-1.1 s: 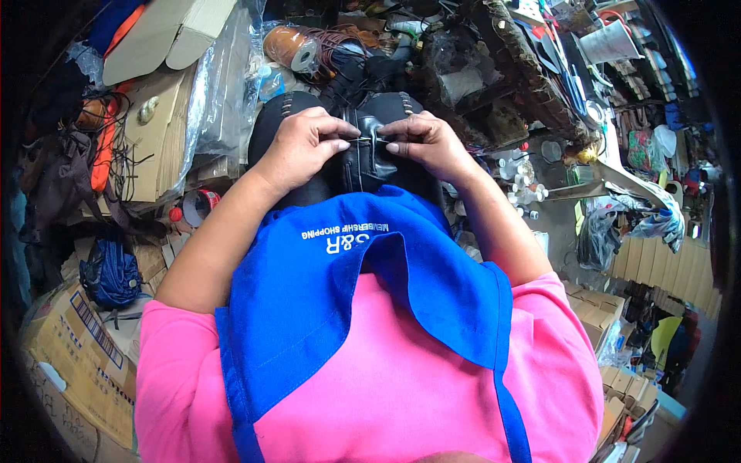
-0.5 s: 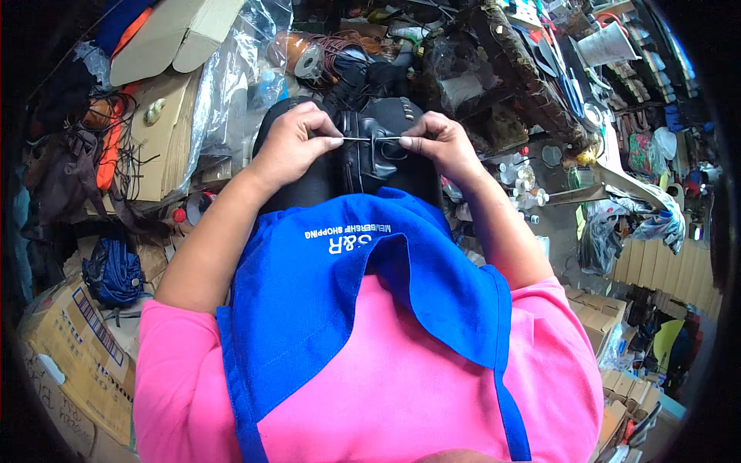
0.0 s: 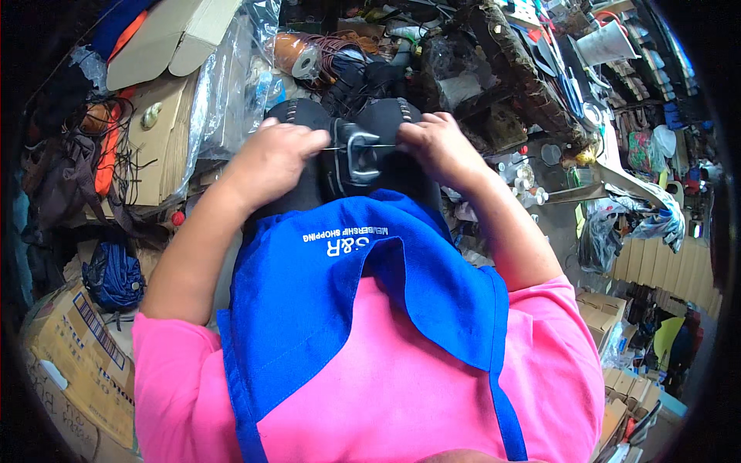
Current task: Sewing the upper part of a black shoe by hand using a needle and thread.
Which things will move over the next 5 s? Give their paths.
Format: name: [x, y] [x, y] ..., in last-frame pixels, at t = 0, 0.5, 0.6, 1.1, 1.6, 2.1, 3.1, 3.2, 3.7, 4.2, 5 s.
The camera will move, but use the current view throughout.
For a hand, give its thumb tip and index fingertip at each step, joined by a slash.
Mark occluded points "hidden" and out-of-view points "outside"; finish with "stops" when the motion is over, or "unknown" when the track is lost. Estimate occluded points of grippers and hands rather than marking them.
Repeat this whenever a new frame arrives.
black leather shoe: [353, 156] [353, 156] [353, 156] [366, 156] [373, 159] [372, 159] [370, 159] stops
sewing needle: [329, 148] [278, 106] hidden hidden hidden hidden hidden hidden hidden hidden [358, 148]
sewing needle: [411, 115] [438, 87] [459, 77] [429, 118] [400, 158] [390, 150] [384, 150] [383, 150] [379, 149] [361, 149] [378, 148]
black sewing thread: [373, 146] [386, 129] [329, 140] [356, 147] [377, 154] [366, 169] [366, 170] [367, 170] [366, 169] [359, 174] [359, 174]
left hand: [299, 152]/[310, 147] [265, 72]/[275, 86] [248, 82]/[250, 99] [347, 137]/[363, 116] [359, 145]/[364, 125] [355, 146]/[362, 127] [359, 147]/[363, 129] [358, 146]/[362, 129] [357, 144]/[360, 127] [334, 148]/[348, 137] [336, 149]/[347, 146]
right hand: [408, 150]/[407, 143] [455, 79]/[440, 81] [466, 83]/[456, 89] [392, 142]/[387, 131] [414, 164]/[410, 154] [401, 154]/[401, 147] [392, 156]/[391, 147] [390, 155]/[391, 147] [386, 154]/[389, 148] [402, 155]/[387, 147] [400, 152]/[386, 146]

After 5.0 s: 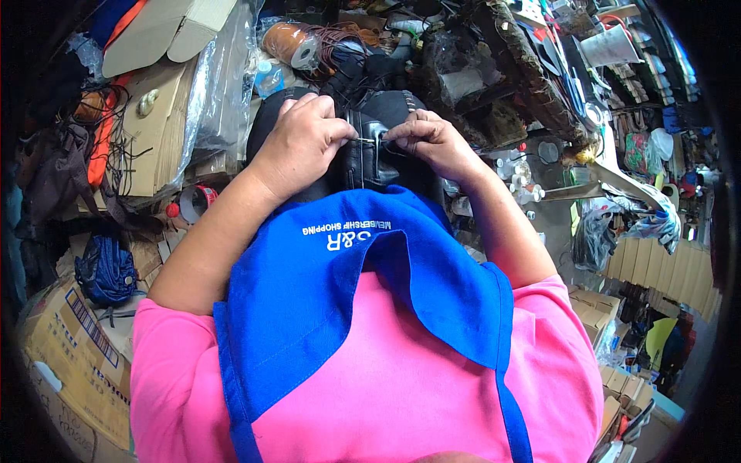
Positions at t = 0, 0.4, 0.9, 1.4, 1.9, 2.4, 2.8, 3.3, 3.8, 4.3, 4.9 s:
sewing needle: [361, 139] [369, 141] [368, 141] [365, 138] [366, 140] [365, 137] [373, 135] [384, 137] [441, 136] hidden hidden
sewing needle: [381, 140] [383, 141] [379, 141] [388, 138] [385, 140] [377, 138] [361, 130] [356, 134] [262, 138] hidden hidden
black sewing thread: [361, 166] [363, 164] [362, 165] [362, 164] [363, 163] [360, 163] [357, 162] [371, 152] [398, 133] [435, 122] [400, 147]
left hand: [339, 139]/[351, 136] [342, 144]/[357, 137] [350, 146]/[358, 133] [344, 147]/[358, 134] [344, 144]/[356, 134] [350, 144]/[352, 133] [351, 135]/[356, 125] [343, 136]/[343, 132] [255, 138]/[263, 134] [229, 82]/[232, 92] [356, 151]/[373, 124]
right hand: [403, 145]/[389, 138] [399, 150]/[389, 135] [387, 150]/[387, 132] [398, 129]/[400, 122] [398, 148]/[396, 133] [381, 149]/[386, 138] [375, 142]/[382, 137] [394, 146]/[398, 139] [451, 137]/[453, 137] [490, 84]/[476, 90] [401, 151]/[397, 129]

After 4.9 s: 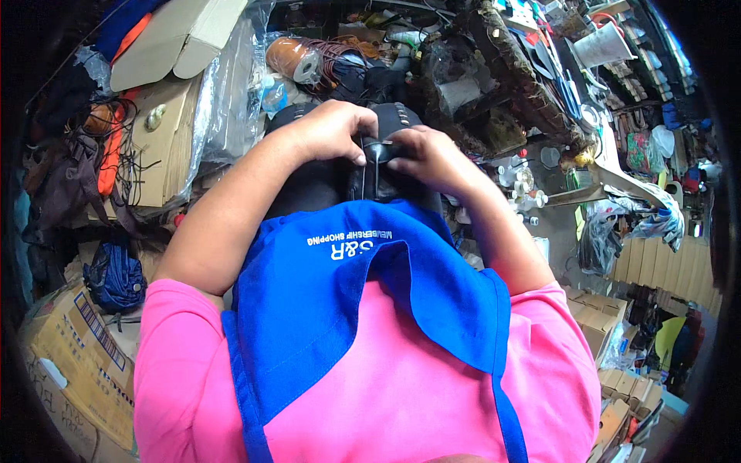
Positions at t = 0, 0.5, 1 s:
black sewing thread: [399, 158] [378, 175] [376, 175]
right hand: [401, 161]/[396, 140] [410, 170]/[408, 160] [406, 164]/[402, 154]

